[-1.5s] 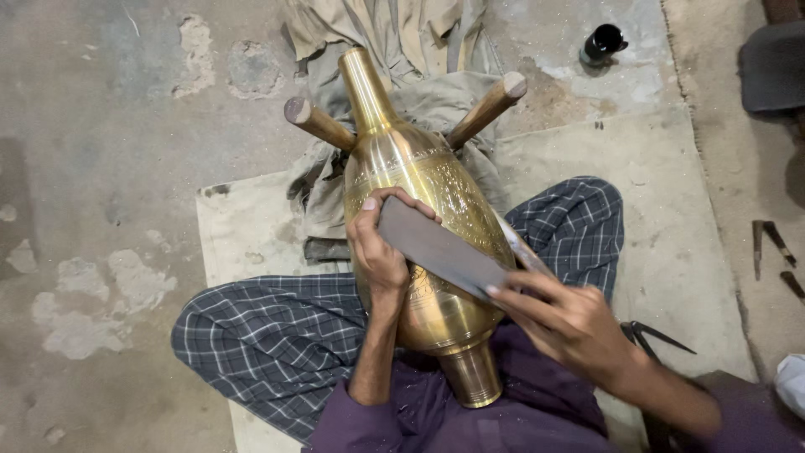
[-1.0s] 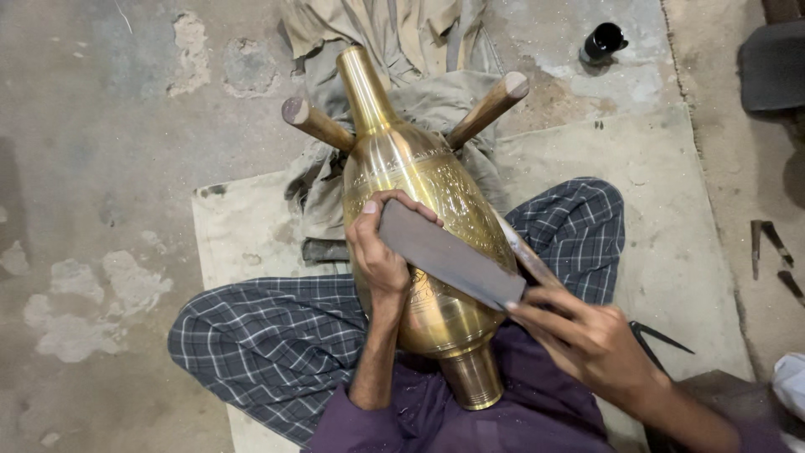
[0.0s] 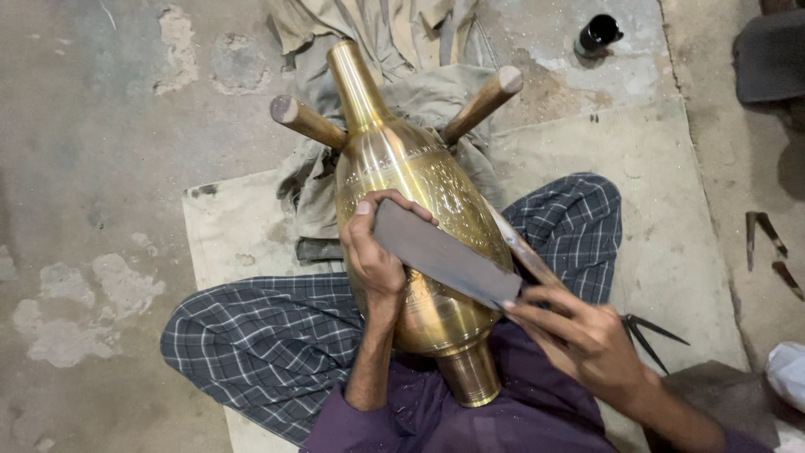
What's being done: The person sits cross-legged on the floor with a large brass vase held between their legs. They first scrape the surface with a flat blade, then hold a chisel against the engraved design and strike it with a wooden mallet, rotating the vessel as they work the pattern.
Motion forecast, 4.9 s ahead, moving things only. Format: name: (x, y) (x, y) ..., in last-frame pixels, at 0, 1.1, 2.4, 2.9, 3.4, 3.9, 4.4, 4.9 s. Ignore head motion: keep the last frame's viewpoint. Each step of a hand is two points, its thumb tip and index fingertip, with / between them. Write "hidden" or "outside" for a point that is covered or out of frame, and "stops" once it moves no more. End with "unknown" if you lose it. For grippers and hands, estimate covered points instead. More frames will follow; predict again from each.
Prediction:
small metal engraving chisel: (541, 308) (503, 283) (502, 283) (507, 287) (529, 296) (546, 306) (549, 307) (540, 301)
right hand: (520, 325)/(504, 302) (496, 308)/(478, 284) (496, 310)/(479, 285) (503, 314)/(483, 289) (513, 319)/(496, 293) (523, 326)/(507, 304) (523, 321)/(509, 301) (519, 318)/(506, 297)

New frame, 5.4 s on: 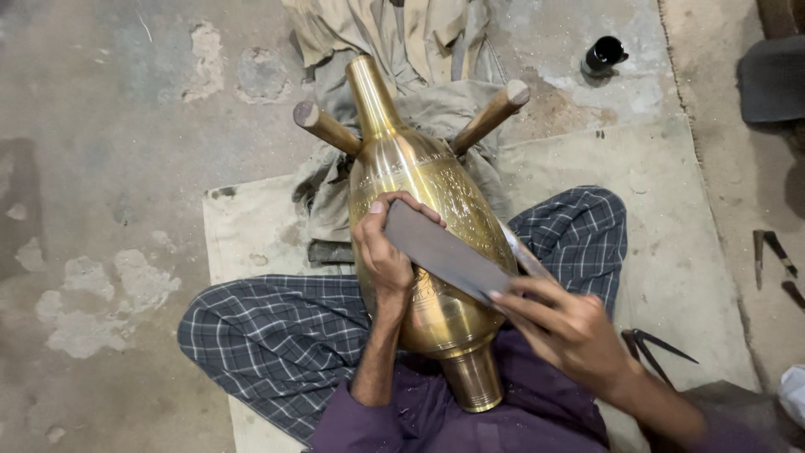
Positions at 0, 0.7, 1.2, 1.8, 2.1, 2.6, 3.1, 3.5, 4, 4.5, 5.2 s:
small metal engraving chisel: (530, 299) (532, 297) (534, 304) (556, 282) (523, 298) (513, 309) (505, 311) (494, 316) (485, 327) (483, 330) (478, 327)
left hand: (375, 209)/(415, 204) (371, 207)/(412, 204) (369, 211)/(411, 209) (370, 207)/(410, 205) (362, 207)/(403, 203) (359, 207)/(401, 203) stops
right hand: (510, 321)/(498, 298) (510, 320)/(496, 295) (512, 325)/(498, 301) (524, 278)/(523, 253) (521, 285)/(514, 254) (509, 299)/(502, 258) (508, 299)/(509, 240) (506, 305)/(485, 271) (497, 322)/(472, 298) (494, 326)/(471, 305) (489, 324)/(467, 301)

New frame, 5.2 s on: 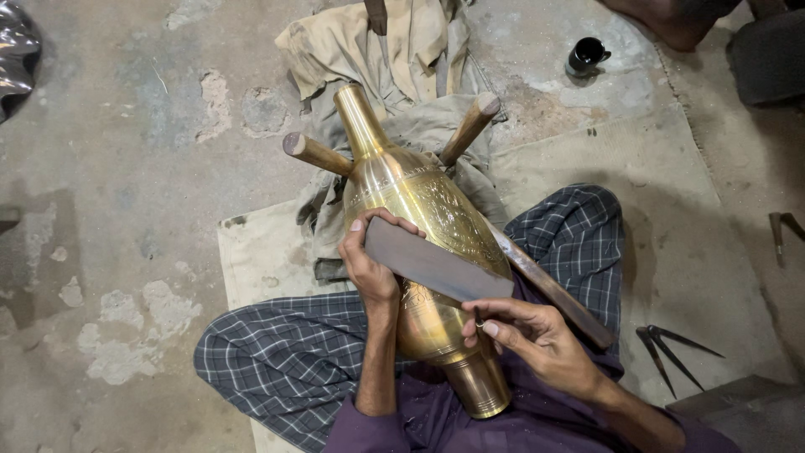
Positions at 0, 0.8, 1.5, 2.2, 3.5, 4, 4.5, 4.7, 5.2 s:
small metal engraving chisel: (482, 332) (564, 324) (550, 328) (554, 331) (558, 325) (563, 319) (544, 310) (526, 298) (550, 313)
left hand: (353, 225)/(393, 218) (355, 222)/(395, 219) (355, 227)/(398, 222) (361, 229)/(403, 223) (365, 229)/(405, 222) stops
right hand: (492, 329)/(469, 307) (538, 326)/(524, 304) (530, 331)/(521, 314) (530, 328)/(521, 314) (531, 322)/(522, 304) (534, 318)/(524, 301) (520, 311)/(512, 295) (508, 300)/(499, 288) (526, 315)/(517, 300)

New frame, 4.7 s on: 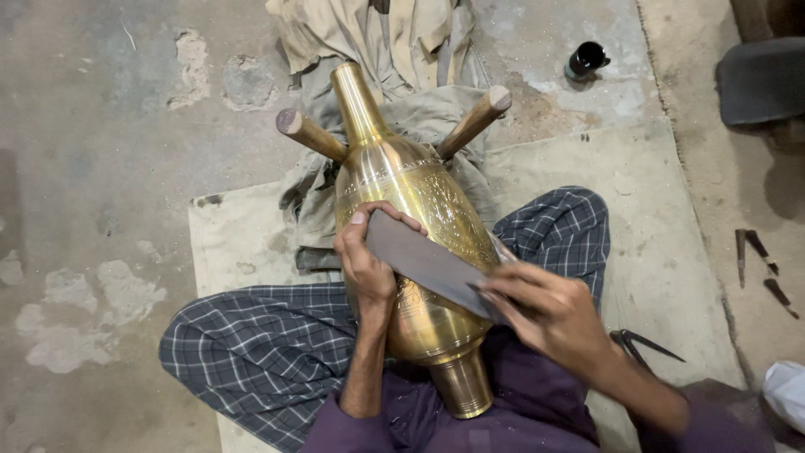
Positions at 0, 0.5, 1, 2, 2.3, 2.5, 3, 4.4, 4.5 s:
small metal engraving chisel: (513, 299) (537, 315) (547, 321) (515, 305) (543, 323) (504, 298) (501, 294) (506, 299) (535, 319)
right hand: (495, 300)/(487, 288) (513, 316)/(505, 301) (519, 315)/(511, 298) (498, 307)/(491, 291) (517, 319)/(510, 302) (490, 299)/(484, 284) (490, 297)/(483, 282) (493, 301)/(487, 287) (512, 317)/(506, 302)

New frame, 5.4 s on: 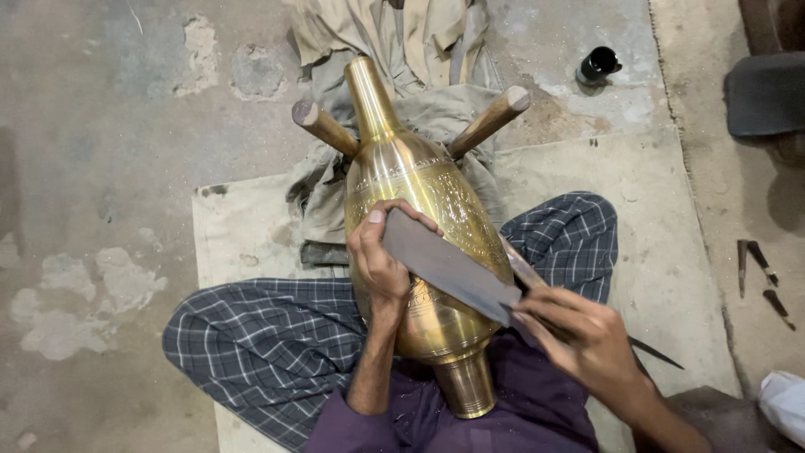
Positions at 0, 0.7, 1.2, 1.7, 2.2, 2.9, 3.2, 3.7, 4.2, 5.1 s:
small metal engraving chisel: (545, 322) (505, 296) (507, 300) (521, 307) (535, 316) (496, 291) (558, 289) (539, 322) (541, 327) (540, 333)
left hand: (374, 215)/(413, 210) (367, 215)/(407, 212) (365, 214)/(407, 213) (367, 215)/(408, 211) (372, 214)/(409, 210) (369, 215)/(405, 211) (363, 215)/(402, 210) (356, 215)/(398, 211) stops
right hand: (522, 319)/(516, 304) (492, 299)/(486, 285) (496, 302)/(488, 286) (500, 305)/(493, 290) (513, 314)/(510, 296) (477, 288)/(471, 275) (533, 289)/(535, 262) (524, 327)/(513, 311) (523, 332)/(514, 313) (519, 333)/(515, 319)

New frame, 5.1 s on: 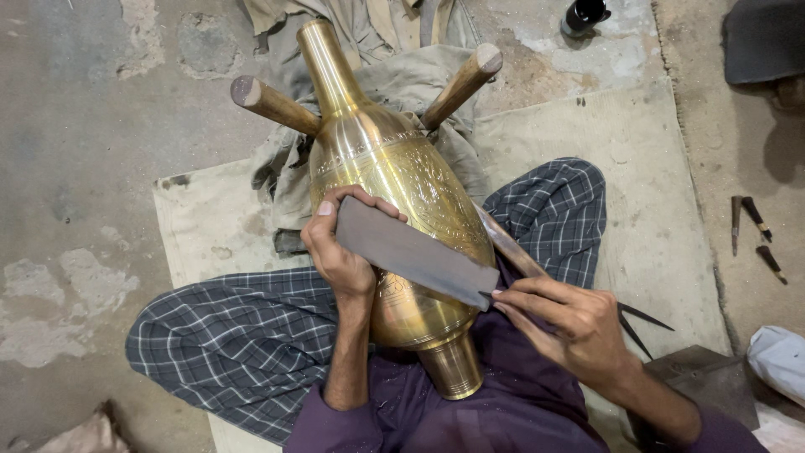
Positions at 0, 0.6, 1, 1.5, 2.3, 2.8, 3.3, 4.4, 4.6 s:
small metal engraving chisel: (526, 310) (493, 293) (487, 288) (484, 280) (489, 283) (483, 275) (487, 279) (529, 305) (485, 275)
left hand: (323, 207)/(372, 199) (326, 205)/(371, 198) (329, 205)/(374, 196) (332, 200)/(375, 195) stops
right hand: (505, 311)/(499, 297) (482, 295)/(480, 281) (473, 290)/(469, 277) (474, 283)/(470, 270) (476, 286)/(471, 269) (474, 278)/(470, 265) (476, 283)/(470, 271) (503, 297)/(501, 286) (473, 278)/(469, 265)

